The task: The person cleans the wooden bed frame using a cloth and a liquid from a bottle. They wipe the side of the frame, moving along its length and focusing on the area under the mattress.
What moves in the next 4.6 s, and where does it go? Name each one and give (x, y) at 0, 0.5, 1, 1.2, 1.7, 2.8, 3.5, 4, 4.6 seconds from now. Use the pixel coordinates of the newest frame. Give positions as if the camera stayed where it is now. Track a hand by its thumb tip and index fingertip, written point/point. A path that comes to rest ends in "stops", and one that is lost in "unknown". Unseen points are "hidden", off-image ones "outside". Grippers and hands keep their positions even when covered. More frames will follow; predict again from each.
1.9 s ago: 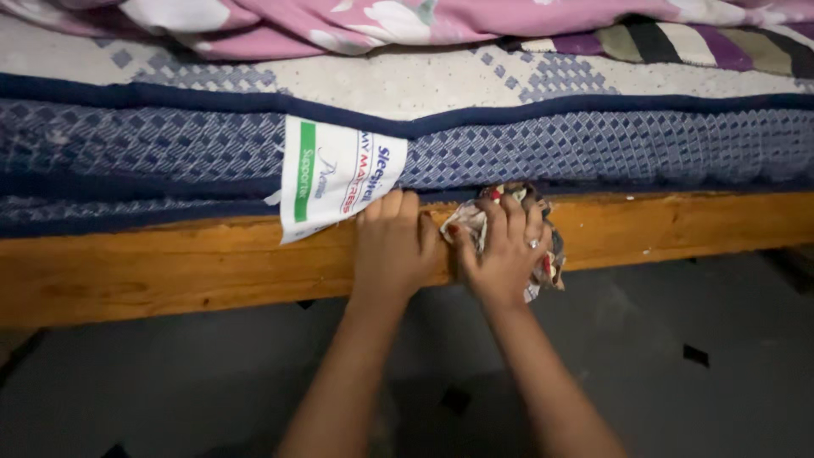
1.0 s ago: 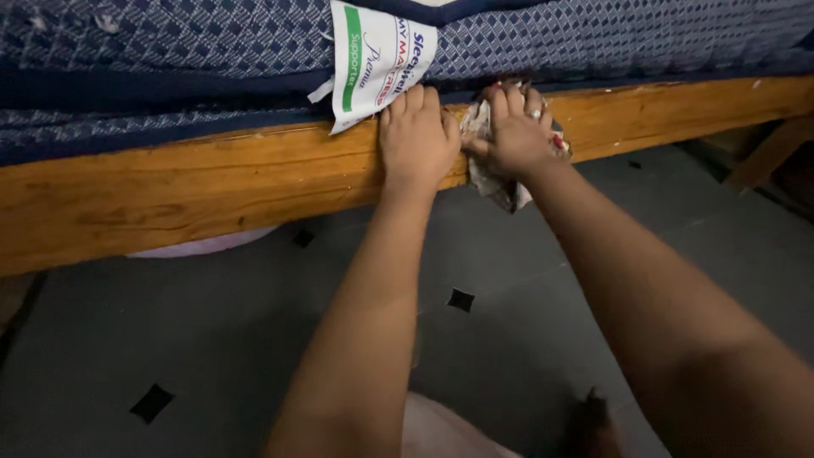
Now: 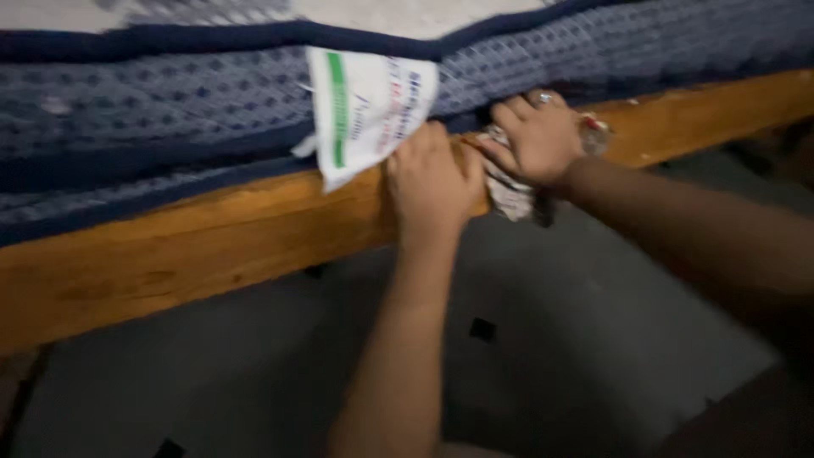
patterned cleaning cloth: (541, 168) (527, 162) (545, 171) (547, 156) (543, 161) (693, 123) (609, 153) (692, 122) (638, 138)
left hand: (462, 146)/(441, 141) (449, 146)/(430, 143) (478, 143)/(448, 138) (470, 138)/(439, 136) (441, 138)/(418, 143) (459, 143)/(425, 130) (465, 144)/(419, 129) (475, 130)/(437, 122) (585, 127)/(570, 119)
right hand: (479, 146)/(500, 120) (469, 136)/(486, 110) (486, 144)/(498, 126) (490, 134)/(498, 116) (494, 134)/(501, 118) (725, 64)/(747, 72) (571, 163)/(629, 111) (686, 121)/(721, 85) (614, 135)/(651, 107)

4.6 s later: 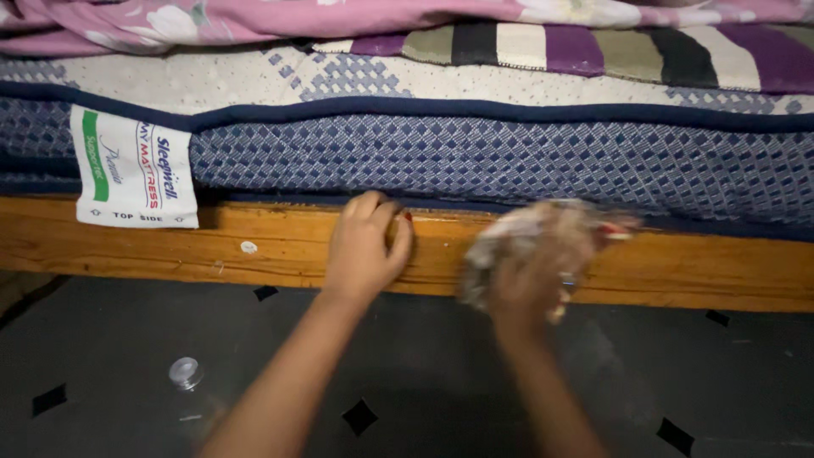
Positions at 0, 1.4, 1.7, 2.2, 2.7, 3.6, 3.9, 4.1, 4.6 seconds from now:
patterned cleaning cloth: (541, 254) (468, 266) (489, 265) (596, 260) (524, 256) (683, 286) (587, 266) (486, 263) (628, 260)
right hand: (513, 243)/(562, 226) (429, 277)/(452, 237) (446, 274)/(459, 236) (574, 241)/(606, 217) (495, 242)/(521, 210) (697, 270)/(746, 265) (562, 245)/(623, 235) (451, 283)/(471, 249) (606, 251)/(650, 217)

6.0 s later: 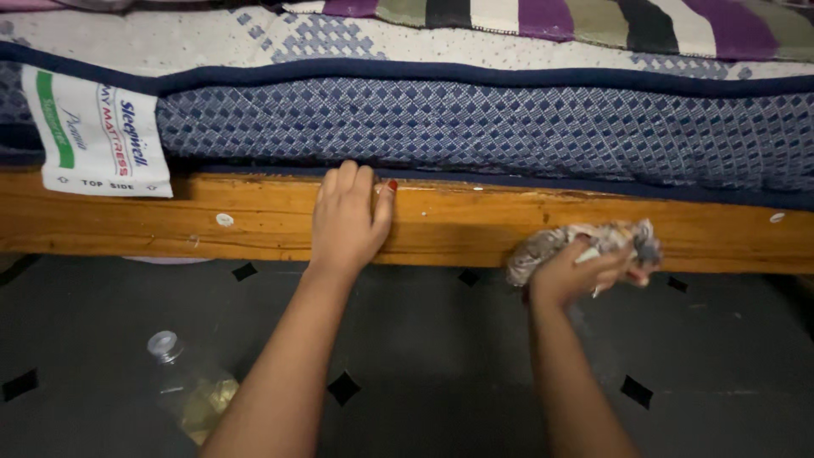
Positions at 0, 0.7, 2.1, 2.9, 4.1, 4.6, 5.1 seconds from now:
patterned cleaning cloth: (585, 254) (473, 232) (520, 243) (512, 266) (511, 228) (448, 259) (489, 229)
left hand: (388, 188)/(372, 188) (392, 186)/(376, 189) (389, 189)/(372, 188) (390, 189)/(373, 187) (412, 212)/(374, 188) stops
right hand: (584, 235)/(637, 241) (435, 232)/(479, 197) (480, 252)/(514, 218) (475, 275)/(492, 249) (476, 232)/(508, 190) (410, 281)/(423, 239) (456, 232)/(498, 196)

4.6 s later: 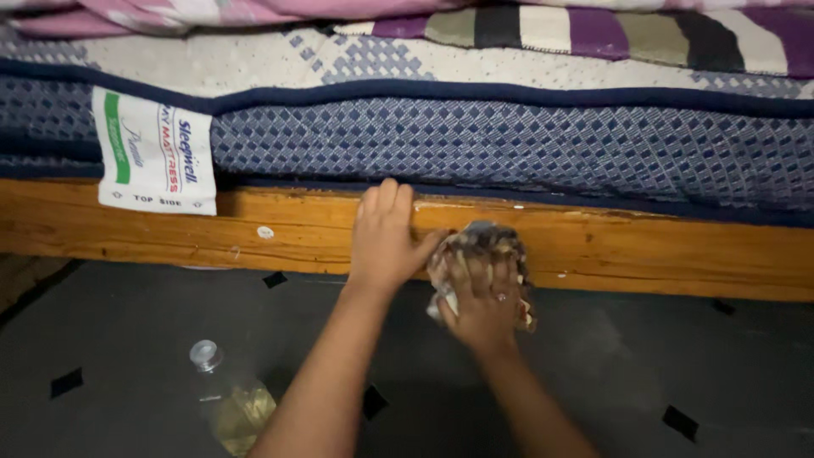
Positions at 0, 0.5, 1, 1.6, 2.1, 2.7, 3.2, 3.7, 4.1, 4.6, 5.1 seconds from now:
patterned cleaning cloth: (481, 274) (523, 243) (485, 274) (511, 247) (520, 258) (455, 256) (509, 231) (465, 234) (473, 238) (359, 243) (414, 245)
left hand: (445, 233)/(412, 199) (444, 227)/(412, 202) (423, 215)/(407, 204) (427, 211)/(410, 201) (418, 211)/(402, 203) (421, 209)/(404, 201) (424, 209)/(408, 202) (445, 225)/(431, 203) (505, 265)/(486, 213) (379, 219)/(368, 196) (458, 234)/(435, 196)
right hand: (442, 295)/(455, 253) (489, 246)/(533, 211) (453, 294)/(462, 260) (475, 255)/(507, 217) (486, 269)/(516, 236) (431, 276)/(447, 242) (486, 238)/(503, 209) (454, 255)/(462, 212) (522, 251)/(541, 219) (582, 224)/(596, 216) (580, 226)/(601, 216)

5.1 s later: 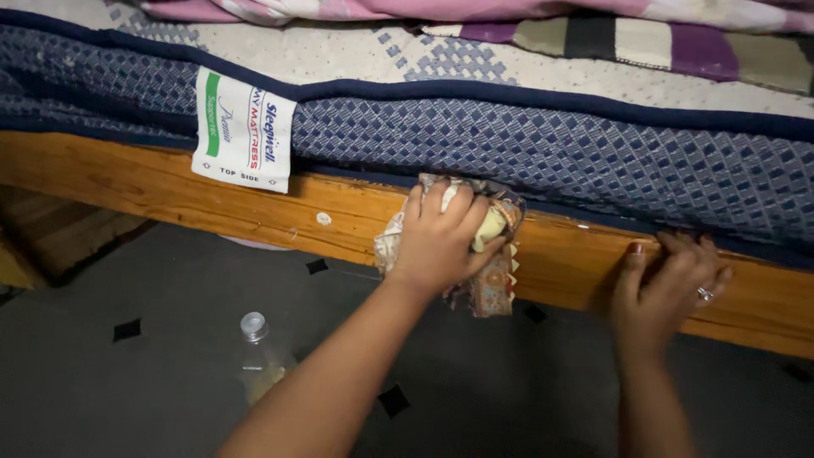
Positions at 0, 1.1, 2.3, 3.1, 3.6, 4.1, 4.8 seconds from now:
patterned cleaning cloth: (455, 244) (434, 247) (372, 266) (406, 239) (366, 266) (472, 253) (383, 235)
left hand: (502, 240)/(484, 198) (469, 245)/(457, 207) (390, 267)/(369, 245) (423, 235)/(398, 200) (376, 253)/(348, 238) (498, 268)/(496, 218) (397, 221)/(368, 187)

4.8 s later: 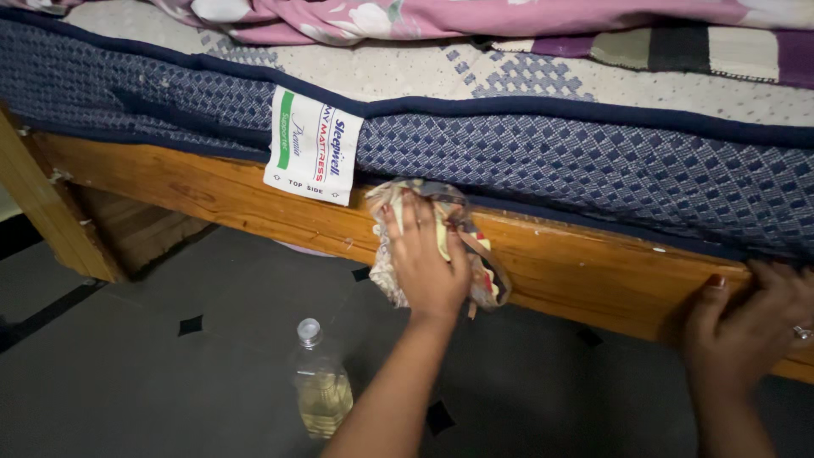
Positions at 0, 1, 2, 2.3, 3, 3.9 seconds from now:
patterned cleaning cloth: (435, 247) (384, 269) (515, 263) (478, 253) (512, 263) (523, 263)
left hand: (450, 234)/(423, 198) (368, 258)/(360, 252) (558, 282)/(554, 224) (523, 255)/(512, 211) (564, 244)/(541, 232) (555, 283)/(546, 217)
right hand: (720, 282)/(757, 272) (722, 284)/(758, 268) (709, 278)/(744, 263) (707, 277)/(741, 265) (715, 278)/(751, 266) (704, 284)/(741, 267)

